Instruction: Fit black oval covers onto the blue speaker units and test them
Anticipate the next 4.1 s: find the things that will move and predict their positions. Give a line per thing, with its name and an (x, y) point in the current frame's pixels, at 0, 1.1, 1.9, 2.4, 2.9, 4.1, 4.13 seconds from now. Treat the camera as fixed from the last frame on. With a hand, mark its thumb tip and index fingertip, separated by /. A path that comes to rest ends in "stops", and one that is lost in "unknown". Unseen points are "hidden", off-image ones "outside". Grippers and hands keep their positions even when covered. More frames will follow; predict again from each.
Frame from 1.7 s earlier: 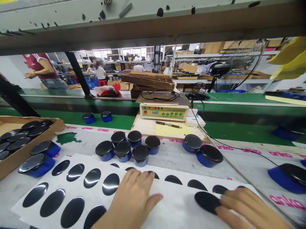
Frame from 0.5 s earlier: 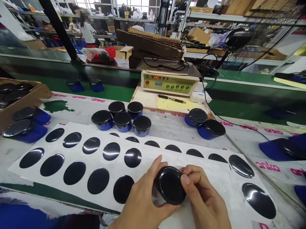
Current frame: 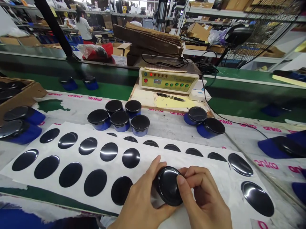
blue speaker unit: (167, 187) (119, 87) (82, 82) stops
blue speaker unit: (140, 125) (140, 125) (131, 162) (155, 176) (156, 178) (127, 109) (118, 94)
black oval cover: (171, 186) hidden (81, 77) stops
black oval cover: (122, 190) (122, 190) (153, 184) (167, 178) (157, 176) (126, 105) (118, 90)
black oval cover: (131, 158) (131, 158) (131, 158) (131, 158) (131, 158) (151, 150) (151, 150)
white backing sheet of oval covers: (142, 173) (165, 169) (140, 170) stops
left hand: (173, 201)/(159, 156) (128, 72)/(127, 75) (133, 163)/(128, 145) (163, 197)/(148, 151) (162, 195)/(149, 151) (129, 101)/(130, 87) (129, 101)/(130, 87)
right hand: (182, 176)/(186, 191) (187, 189)/(172, 166) (162, 187)/(150, 190) (176, 167)/(182, 183) (168, 166)/(174, 183) (165, 155)/(148, 157) (163, 155)/(146, 158)

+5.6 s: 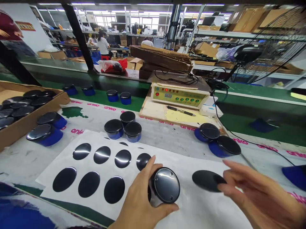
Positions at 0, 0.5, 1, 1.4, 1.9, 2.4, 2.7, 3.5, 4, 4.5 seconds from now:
blue speaker unit: (165, 185) (164, 187) (162, 187) (163, 187) (132, 102) (133, 99) (121, 99) stops
blue speaker unit: (133, 132) (133, 132) (133, 132) (133, 132) (133, 132) (133, 132) (135, 132) (155, 186) (167, 194) (169, 195)
black oval cover: (209, 181) (167, 186) (166, 186) (166, 186) (133, 99) (125, 96) (121, 95) stops
black oval cover: (149, 193) (149, 193) (149, 193) (149, 193) (149, 193) (136, 197) (138, 193) (156, 194) (174, 194) (171, 194)
left hand: (168, 203)/(153, 157) (170, 206)/(158, 161) (168, 206)/(159, 162) (168, 201)/(166, 167) (141, 111)/(141, 97) (138, 107)/(137, 103) (137, 144)/(140, 127) (155, 190)/(155, 163) (174, 218)/(162, 162) (175, 218)/(163, 163)
right hand: (218, 184)/(214, 170) (179, 176)/(181, 190) (176, 179)/(179, 191) (176, 178)/(179, 188) (164, 211)/(155, 210) (135, 202)/(133, 189) (139, 209)/(134, 186) unknown

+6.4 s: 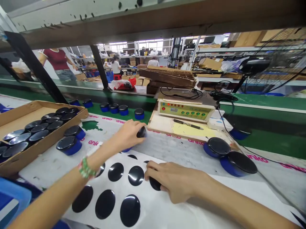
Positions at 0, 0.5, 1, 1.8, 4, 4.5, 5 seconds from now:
blue speaker unit: (141, 132) (138, 179) (180, 219) (178, 217) (133, 115) stops
blue speaker unit: (126, 148) (126, 148) (126, 148) (126, 148) (124, 156) (128, 175) (169, 219)
black oval cover: (155, 182) (172, 194) (197, 211) (179, 213) (134, 113) stops
black oval cover: (130, 211) (130, 211) (130, 211) (130, 211) (121, 219) (148, 219) (182, 219)
left hand: (145, 138)/(146, 126) (137, 172)/(132, 156) outside/(173, 184) outside/(178, 191) (130, 159)/(124, 140) (139, 184)/(132, 157) outside/(163, 182)
right hand: (167, 190)/(148, 182) (175, 193)/(168, 199) (210, 211)/outside (192, 209)/outside outside/(119, 212) unknown

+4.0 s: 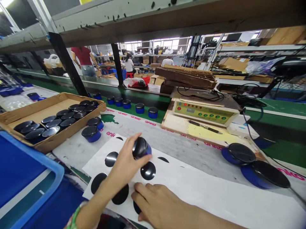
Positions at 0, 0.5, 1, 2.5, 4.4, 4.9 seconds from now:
blue speaker unit: (142, 149) (146, 167) (184, 210) (182, 185) (156, 106) (156, 106)
blue speaker unit: (238, 155) (238, 155) (238, 155) (238, 155) (199, 147) (194, 135)
blue speaker unit: (264, 175) (264, 175) (264, 175) (264, 175) (264, 175) (215, 145)
black oval cover: (138, 205) (164, 207) (200, 210) (182, 182) (156, 103) (156, 103)
white backing sheet of oval covers: (184, 197) (184, 197) (184, 197) (204, 208) (195, 193) (195, 193)
left hand: (147, 152)/(141, 135) (155, 177)/(150, 151) outside/(179, 179) (177, 173)/(177, 159) (201, 158)/(204, 139) (204, 144)/(193, 124)

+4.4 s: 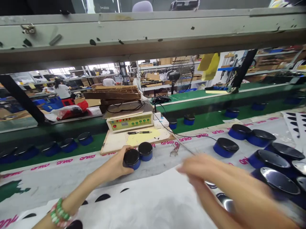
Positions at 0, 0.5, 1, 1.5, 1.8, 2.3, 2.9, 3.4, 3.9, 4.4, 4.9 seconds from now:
blue speaker unit: (131, 159) (116, 154) (119, 155) (120, 155) (123, 154) (119, 159) (125, 175) (125, 171) (115, 161) (113, 159) (113, 159)
blue speaker unit: (145, 151) (140, 150) (144, 156) (144, 155) (144, 155) (137, 155) (137, 155) (139, 155) (140, 156) (121, 176) (126, 183)
left hand: (134, 169)/(134, 148) (121, 160)/(114, 143) (123, 160)/(118, 139) (119, 155)/(121, 139) (125, 162)/(121, 142) (126, 167)/(123, 145) (137, 192)/(141, 165) (134, 180)/(137, 159) (121, 170)/(118, 152) (137, 189)/(136, 153) (135, 187)/(131, 149)
right hand: (176, 203)/(169, 187) (138, 159)/(135, 138) (142, 164)/(134, 149) (146, 163)/(134, 148) (146, 163)/(132, 149) (132, 165)/(126, 144) (132, 179)/(120, 164) (134, 171)/(121, 159) (138, 164)/(138, 144) (128, 179)/(118, 158) (137, 187)/(129, 157)

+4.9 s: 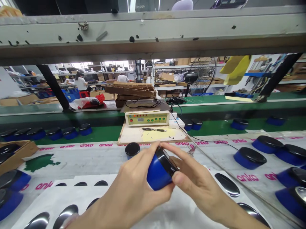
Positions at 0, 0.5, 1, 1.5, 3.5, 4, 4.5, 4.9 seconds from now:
blue speaker unit: (162, 169) (165, 168) (169, 167) (157, 152) hidden (148, 145) stops
blue speaker unit: (197, 125) (197, 125) (197, 125) (197, 125) (212, 114) (171, 151) (176, 161) (177, 170)
black test cable: (211, 142) (211, 142) (211, 142) (211, 142) (248, 132) (205, 157) (186, 146) (185, 142)
left hand: (164, 176)/(163, 141) (159, 168)/(161, 141) (164, 167)/(165, 142) (156, 160)/(158, 145) (218, 120)/(208, 109) (169, 140)/(172, 143) (184, 164)/(175, 150) (156, 159)/(157, 141)
right hand: (173, 175)/(164, 146) (173, 168)/(165, 147) (176, 165)/(168, 147) (197, 176)/(189, 159) (272, 126)/(270, 123) (231, 159)/(219, 164) (196, 148)/(188, 151) (192, 148)/(188, 146)

